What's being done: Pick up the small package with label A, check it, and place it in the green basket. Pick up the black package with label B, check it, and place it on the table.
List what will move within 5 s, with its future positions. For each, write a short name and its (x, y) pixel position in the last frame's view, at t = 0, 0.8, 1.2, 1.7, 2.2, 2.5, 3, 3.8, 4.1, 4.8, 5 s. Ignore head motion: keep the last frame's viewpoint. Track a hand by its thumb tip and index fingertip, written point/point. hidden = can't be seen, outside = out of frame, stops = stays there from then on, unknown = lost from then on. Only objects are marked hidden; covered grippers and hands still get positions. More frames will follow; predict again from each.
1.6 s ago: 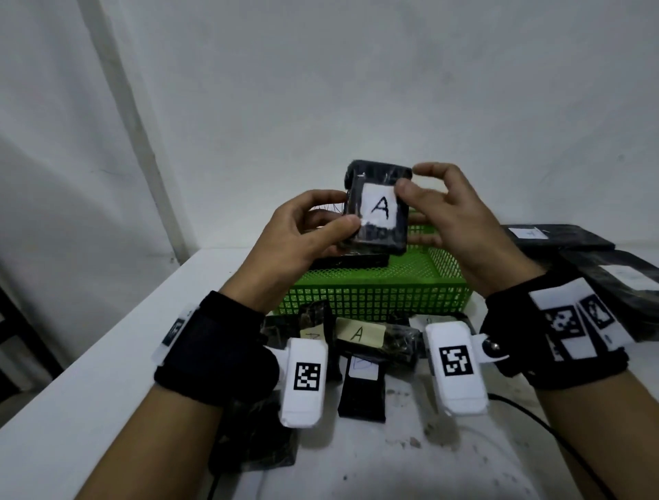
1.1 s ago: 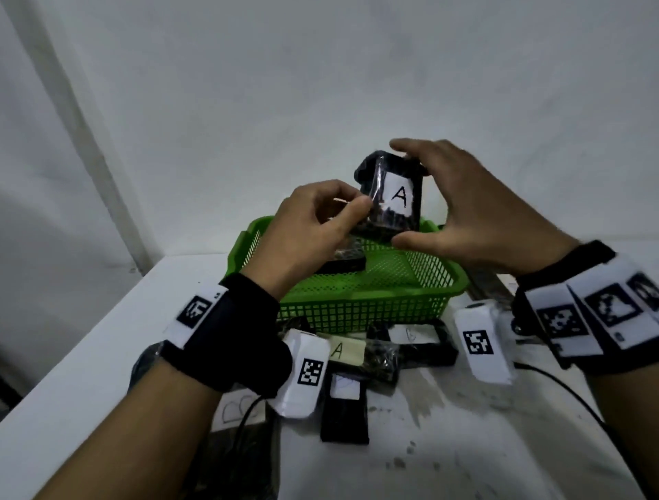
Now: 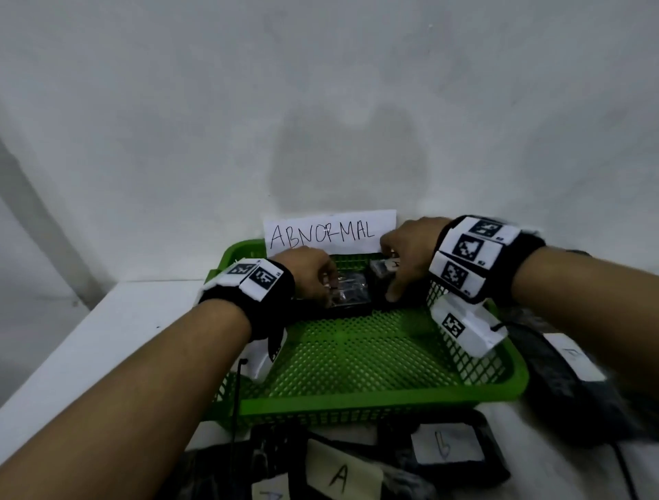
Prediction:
large black package with white B label: (206, 476) (206, 476) (206, 476) (206, 476) (206, 476) (245, 468) (252, 330) (393, 228) (402, 228) (422, 204) (403, 220)
left hand: (331, 303)/(336, 283) (359, 252)/(344, 255) (362, 245)/(348, 260) (332, 347)/(322, 351) outside outside/(187, 465) outside/(163, 371) (404, 366)/(344, 264) (377, 331)/(358, 281) (367, 306)/(342, 235) (378, 343)/(340, 249)
right hand: (385, 297)/(396, 262) (386, 216)/(411, 204) (404, 493)/(395, 405) (351, 425)/(383, 410) (233, 491)/(251, 448) outside/(259, 438) (260, 477)/(259, 398) (495, 346)/(518, 274) (488, 376)/(539, 272) outside (528, 320)/(523, 249)

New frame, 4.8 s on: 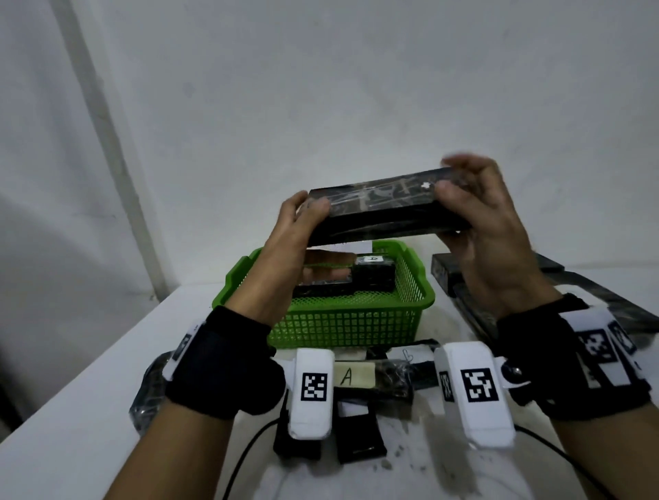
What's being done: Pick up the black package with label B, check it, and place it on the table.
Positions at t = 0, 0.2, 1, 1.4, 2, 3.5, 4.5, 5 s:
large black package with white B label: (386, 206) (380, 223) (374, 230) (370, 238) (374, 225) (385, 216) (389, 232) (367, 244)
left hand: (325, 202)/(321, 190) (337, 234)/(322, 202) (327, 215)/(307, 216) (303, 196)/(320, 213) (331, 223)/(324, 210) (370, 263)/(363, 217) (357, 273)/(367, 212) (351, 231)/(338, 208)
right hand: (428, 190)/(442, 164) (405, 220)/(418, 203) (398, 219)/(407, 209) (392, 232)/(409, 203) (412, 217)/(432, 193) (390, 217)/(403, 190) (399, 213)/(392, 204) (388, 240)/(373, 219)

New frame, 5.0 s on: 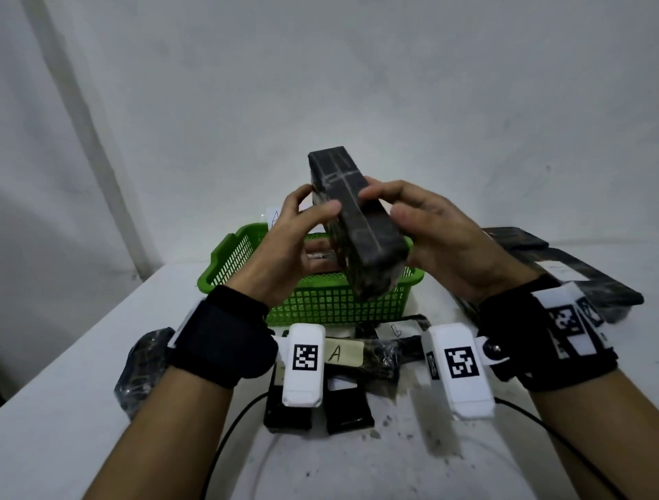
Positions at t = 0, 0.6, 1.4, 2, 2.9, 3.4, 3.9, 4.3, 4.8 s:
large black package with white B label: (356, 221) (356, 222) (362, 197) (408, 193) (486, 230) (595, 312) (579, 349) (572, 355) (572, 350)
left hand: (341, 206)/(328, 183) (312, 173)/(336, 159) (347, 233)/(339, 180) (408, 256)/(390, 192) (436, 224)/(426, 225) (577, 337)/(538, 293) (559, 378)/(522, 329) (527, 341)/(514, 307) (528, 348)/(521, 333)
right hand: (379, 215)/(363, 193) (372, 272)/(367, 187) (380, 261)/(410, 171) (391, 198)/(446, 167) (509, 254)/(513, 163) (615, 345)/(613, 290) (598, 376)/(599, 321) (579, 358)/(557, 291) (581, 378)/(540, 312)

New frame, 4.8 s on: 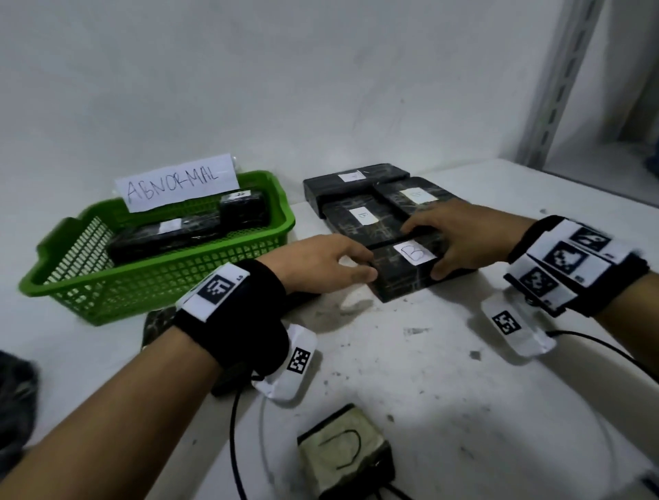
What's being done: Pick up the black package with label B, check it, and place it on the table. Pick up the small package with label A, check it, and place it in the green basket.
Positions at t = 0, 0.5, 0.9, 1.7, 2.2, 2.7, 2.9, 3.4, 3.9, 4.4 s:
large black package with white B label: (420, 261) hidden hidden hidden hidden hidden hidden (344, 259) stops
slim black package with wide yellow A label: (251, 314) (251, 314) (243, 281) (196, 152) (203, 158) (210, 159) (199, 170) (204, 156) (208, 171) (206, 164)
left hand: (380, 267)/(380, 256) (234, 308)/(232, 295) (188, 306)/(179, 275) (140, 161)/(139, 156) (123, 157)/(128, 156) (136, 154)/(132, 146) (130, 162)/(122, 141) (147, 165)/(121, 136) (154, 174)/(132, 170) (146, 175)/(133, 155)
right hand: (429, 281)/(399, 235) (266, 337)/(235, 290) (253, 289)/(229, 261) (197, 153)/(206, 139) (190, 146)/(209, 142) (201, 157)/(210, 138) (173, 159)/(201, 119) (207, 151)/(215, 130) (200, 164)/(206, 157) (206, 159)/(213, 100)

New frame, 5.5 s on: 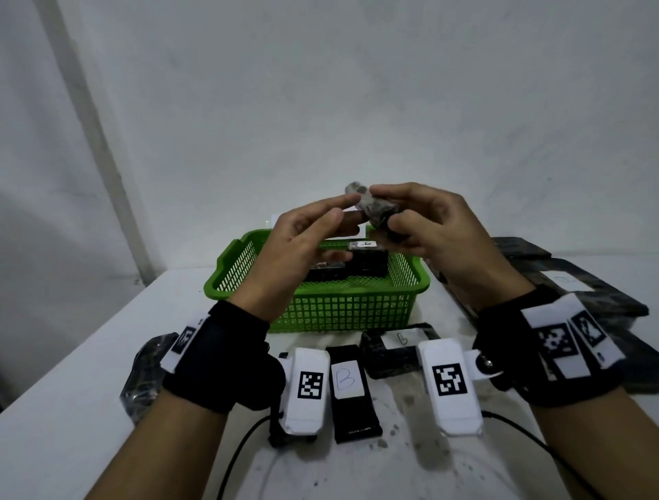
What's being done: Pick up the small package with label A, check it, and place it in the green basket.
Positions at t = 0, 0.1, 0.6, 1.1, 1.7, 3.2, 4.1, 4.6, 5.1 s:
slim black package with wide yellow A label: (373, 206) (372, 204) (332, 201) (374, 221) (370, 213) (374, 232) (357, 235) (337, 206) (326, 227)
left hand: (337, 211)/(359, 195) (341, 212)/(359, 196) (325, 201)/(332, 221) (373, 256)/(367, 220) (363, 260)/(354, 220) (367, 273)/(354, 241) (350, 254)/(343, 227) (335, 223)/(327, 188) (322, 240)/(317, 222)
right hand: (390, 217)/(369, 191) (385, 212)/(370, 190) (370, 212)/(347, 188) (365, 208)/(383, 176) (385, 188)/(365, 198) (367, 229)/(376, 198) (381, 213)/(385, 220) (352, 259)/(357, 222) (341, 269)/(349, 231)

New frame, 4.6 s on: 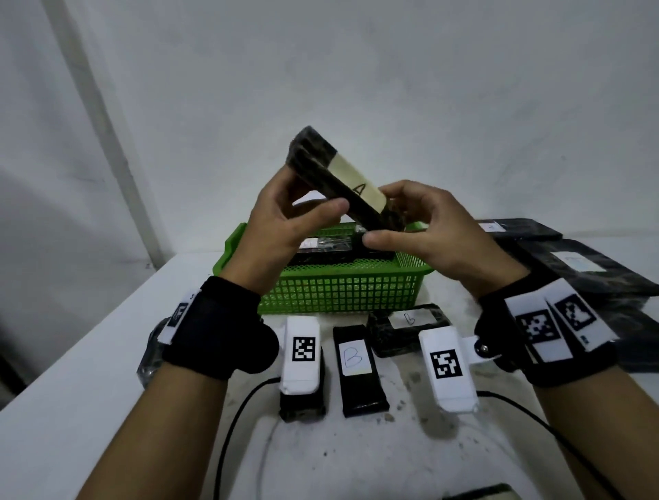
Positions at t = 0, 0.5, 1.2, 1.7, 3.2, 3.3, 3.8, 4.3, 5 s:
slim black package with wide yellow A label: (345, 182) (334, 205) (289, 198) (276, 254) hidden hidden (300, 247) (300, 247) hidden
lumpy plastic-wrapped package with white A label: (153, 354) (153, 354) (153, 354) (153, 354) (123, 273) (156, 251) (322, 180) (350, 212) (386, 225)
left hand: (343, 202)/(334, 167) (329, 220)/(325, 202) (246, 240)/(245, 235) (249, 228)/(251, 245) (110, 261)/(144, 257) (137, 235)/(171, 237) (313, 180)/(306, 176) (334, 207)/(329, 197) (379, 227)/(360, 210)
right hand: (360, 238)/(365, 202) (349, 248)/(357, 211) (299, 214)/(299, 198) (291, 270)/(292, 259) (185, 285)/(178, 236) (209, 253)/(210, 224) (355, 172)/(355, 183) (371, 185)/(369, 172) (382, 229)/(389, 204)

